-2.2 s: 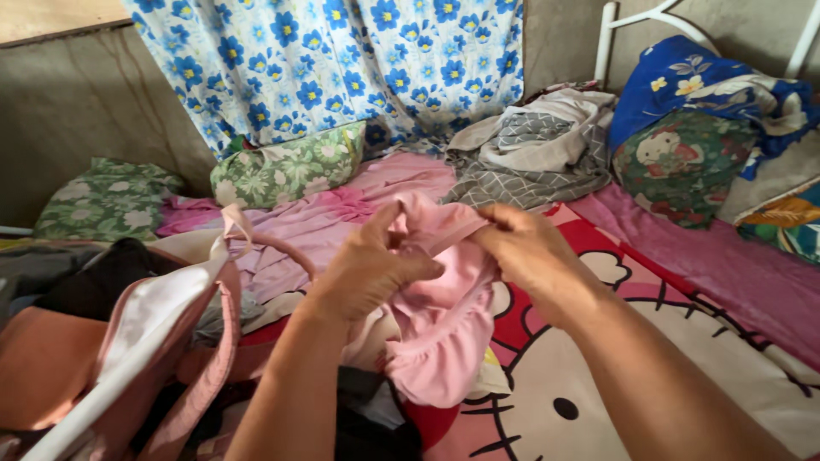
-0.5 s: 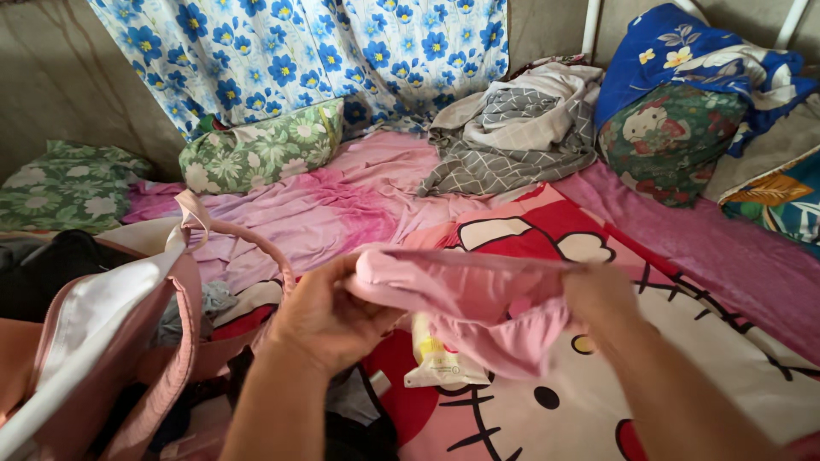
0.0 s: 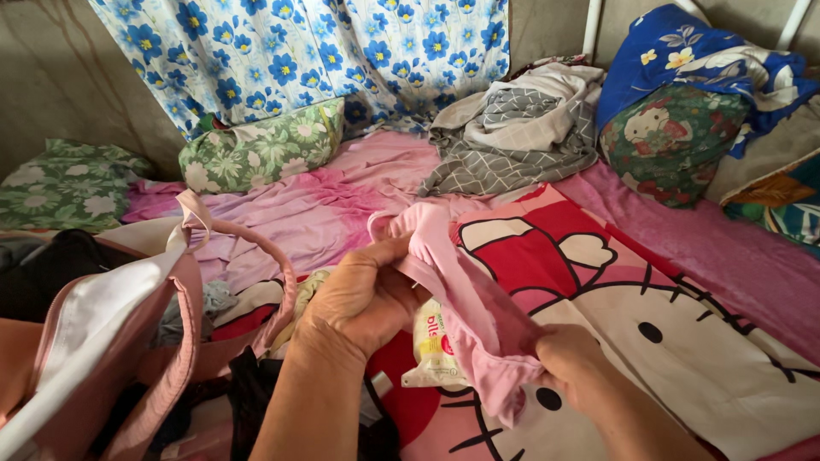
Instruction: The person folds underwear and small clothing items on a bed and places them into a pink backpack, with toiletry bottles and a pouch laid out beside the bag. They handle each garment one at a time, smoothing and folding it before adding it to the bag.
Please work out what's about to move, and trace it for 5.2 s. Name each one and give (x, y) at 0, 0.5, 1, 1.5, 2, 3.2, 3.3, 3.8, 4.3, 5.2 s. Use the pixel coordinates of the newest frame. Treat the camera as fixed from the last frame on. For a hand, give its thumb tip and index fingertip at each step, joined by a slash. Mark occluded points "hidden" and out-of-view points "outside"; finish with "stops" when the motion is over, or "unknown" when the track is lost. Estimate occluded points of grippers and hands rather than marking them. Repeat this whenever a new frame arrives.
pink underwear: (464, 307) (448, 292) (416, 305) (385, 340) (419, 326) (407, 324) (394, 343) (394, 347) (402, 328) (350, 282)
black garment with gray lining: (301, 410) (301, 410) (301, 410) (301, 410) (301, 410) (301, 410) (301, 410) (301, 410) (290, 415) (281, 358)
left hand: (404, 235)/(416, 224) (365, 210)/(409, 202) (374, 282)/(405, 283) (342, 275)/(371, 278) (320, 351)/(321, 337) (303, 304)/(299, 299) (297, 319)/(292, 314) (318, 357)/(307, 353) (344, 376)/(331, 351) (301, 305)/(280, 288)
right hand: (534, 347)/(521, 341) (503, 342)/(491, 357) (453, 263)/(412, 270) (439, 314)/(425, 329) (485, 235)/(473, 257) (480, 221)/(477, 202) (461, 237)/(458, 217) (426, 387)/(440, 371) (416, 363)/(427, 357) (382, 308)/(383, 307)

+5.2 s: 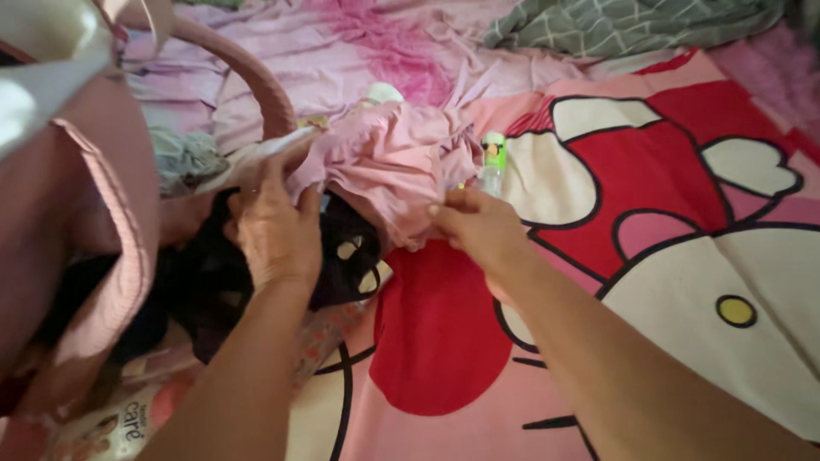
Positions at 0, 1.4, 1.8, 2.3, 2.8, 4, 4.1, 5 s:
pink underwear: (391, 166) (485, 169) (501, 216) (570, 241) outside (545, 325) (547, 327) (567, 313)
right hand: (435, 211)/(434, 210) (550, 289)/(558, 270) (804, 183)/(749, 176) outside/(815, 113) outside (651, 302)/(641, 272) (639, 308)/(636, 285) (696, 304)/(717, 315)

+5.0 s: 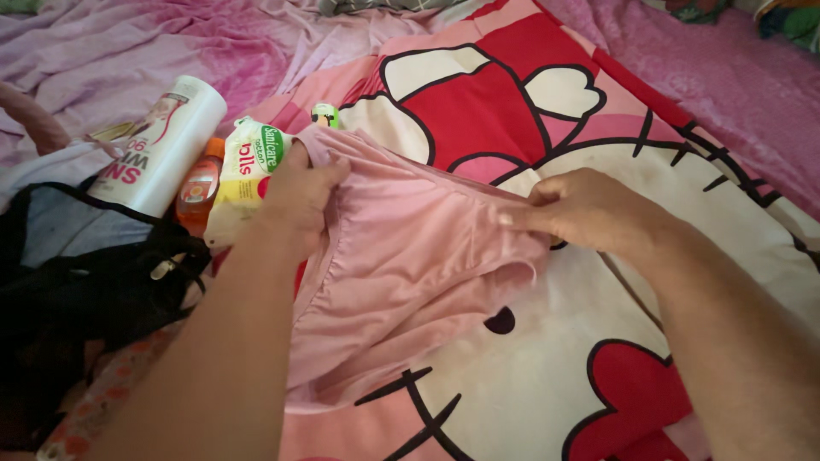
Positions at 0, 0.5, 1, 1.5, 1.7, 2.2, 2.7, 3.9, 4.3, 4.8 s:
pink underwear: (404, 256) (398, 253) (394, 250) (393, 258) (388, 260) (381, 262) (378, 269) (389, 238) (400, 229) (404, 235)
left hand: (347, 159)/(343, 133) (346, 165)/(329, 126) (339, 209)/(324, 165) (336, 290)/(319, 252) (330, 312)/(306, 274) (296, 336)/(292, 349) (284, 363)/(277, 340) (307, 255)/(311, 257) (323, 226)/(306, 223) (338, 240)/(314, 247)
right hand: (500, 216)/(528, 222) (486, 198)/(490, 164) (419, 250)/(412, 196) (457, 268)/(463, 206) (457, 281)/(460, 218) (381, 396)/(383, 359) (329, 460)/(338, 398) (372, 259)/(385, 253) (404, 288)/(407, 243) (440, 286)/(446, 265)

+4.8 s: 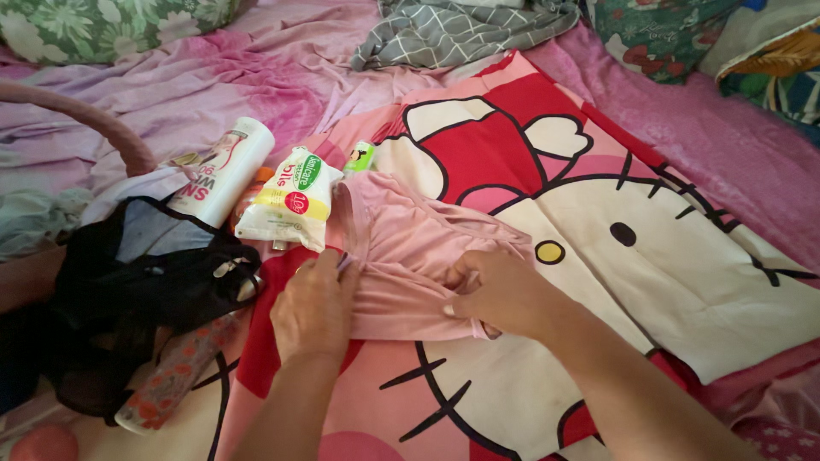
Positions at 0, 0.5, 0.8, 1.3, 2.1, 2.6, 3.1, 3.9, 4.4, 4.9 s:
pink underwear: (416, 262) (416, 270) (420, 275) (420, 274) (427, 301) (435, 302) (421, 299) (426, 305) (392, 294) (384, 303)
left hand: (357, 264)/(335, 270) (364, 212)/(338, 188) (369, 204)/(344, 174) (339, 212)/(342, 193) (365, 296)/(355, 261) (430, 339)/(419, 276) (380, 344)/(384, 273) (376, 253)/(360, 223) (453, 386)/(442, 335) (403, 353)/(406, 342)
right hand: (447, 310)/(453, 292) (460, 220)/(461, 209) (458, 248)/(469, 206) (475, 249)/(481, 225) (520, 251)/(506, 236) (507, 275)/(514, 259) (504, 256)/(499, 263) (498, 350)/(492, 355) (460, 350)/(459, 362) (451, 395)/(424, 332)

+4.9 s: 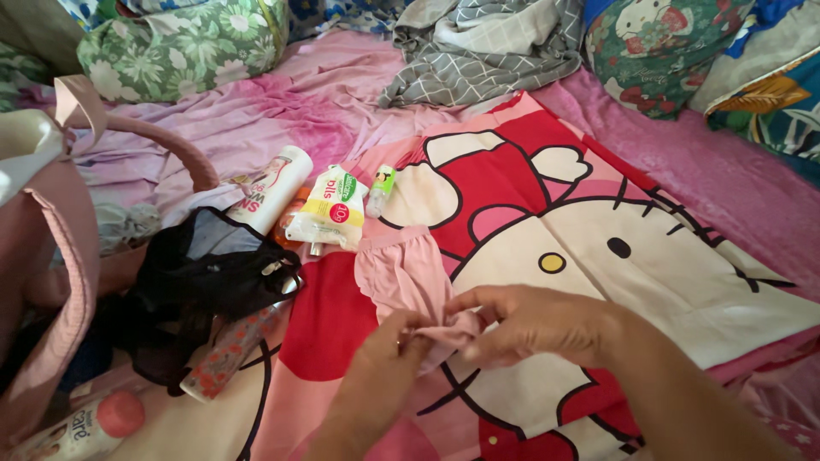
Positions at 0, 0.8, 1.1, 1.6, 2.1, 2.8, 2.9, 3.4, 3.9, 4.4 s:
pink underwear: (410, 292) (408, 305) (402, 303) (403, 298) (399, 299) (399, 294) (402, 289) (404, 307) (400, 301) (390, 292)
left hand: (425, 336)/(428, 330) (407, 338)/(397, 335) (397, 341)/(396, 345) (401, 353)/(397, 333) (373, 320)/(367, 324) (387, 321)/(358, 333) (385, 300)/(361, 299) (378, 308)/(374, 302) (379, 306)/(370, 306) (343, 304)/(351, 305)
right hand: (462, 355)/(442, 316) (441, 336)/(462, 324) (423, 389)/(416, 348) (425, 346)/(433, 336) (419, 312)/(427, 311) (412, 340)/(401, 310) (415, 324)/(410, 304) (419, 305)/(426, 297) (407, 337)/(403, 297) (417, 298)/(417, 291)

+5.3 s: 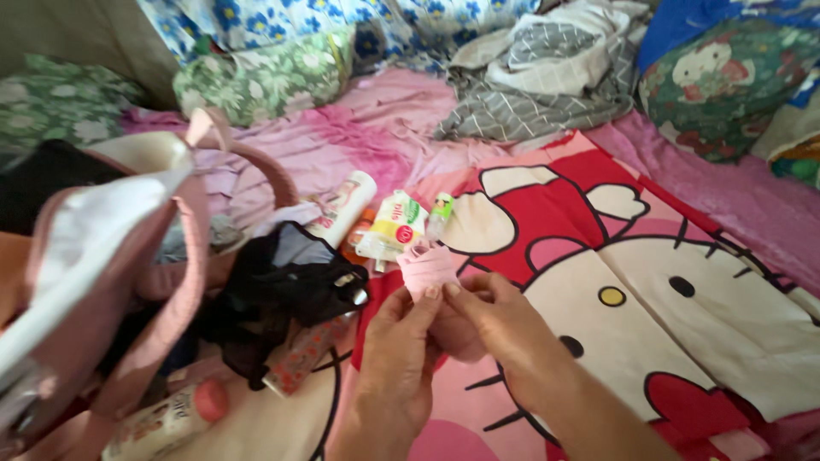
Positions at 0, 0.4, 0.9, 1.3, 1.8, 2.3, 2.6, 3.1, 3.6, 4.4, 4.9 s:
pink underwear: (436, 292) (418, 291) (386, 291) (357, 292) (354, 309) (364, 320) (378, 324) (371, 338) (376, 337) (348, 306) (354, 298)
left hand: (429, 289)/(435, 280) (392, 286)/(395, 263) (377, 305)/(390, 282) (360, 309)/(368, 303) (354, 309)/(351, 301) (356, 314)/(348, 315) (361, 314)/(359, 318) (360, 318)/(377, 313) (350, 319)/(373, 314) (322, 291)/(346, 280) (322, 282)/(355, 259)
right hand: (452, 286)/(456, 291) (434, 283)/(428, 281) (389, 303)/(380, 318) (368, 300)/(379, 275) (367, 298)/(372, 290) (374, 299)/(376, 296) (412, 293)/(414, 311) (401, 336)/(399, 290) (428, 285)/(417, 283) (370, 284)/(376, 265) (386, 240)/(376, 247)

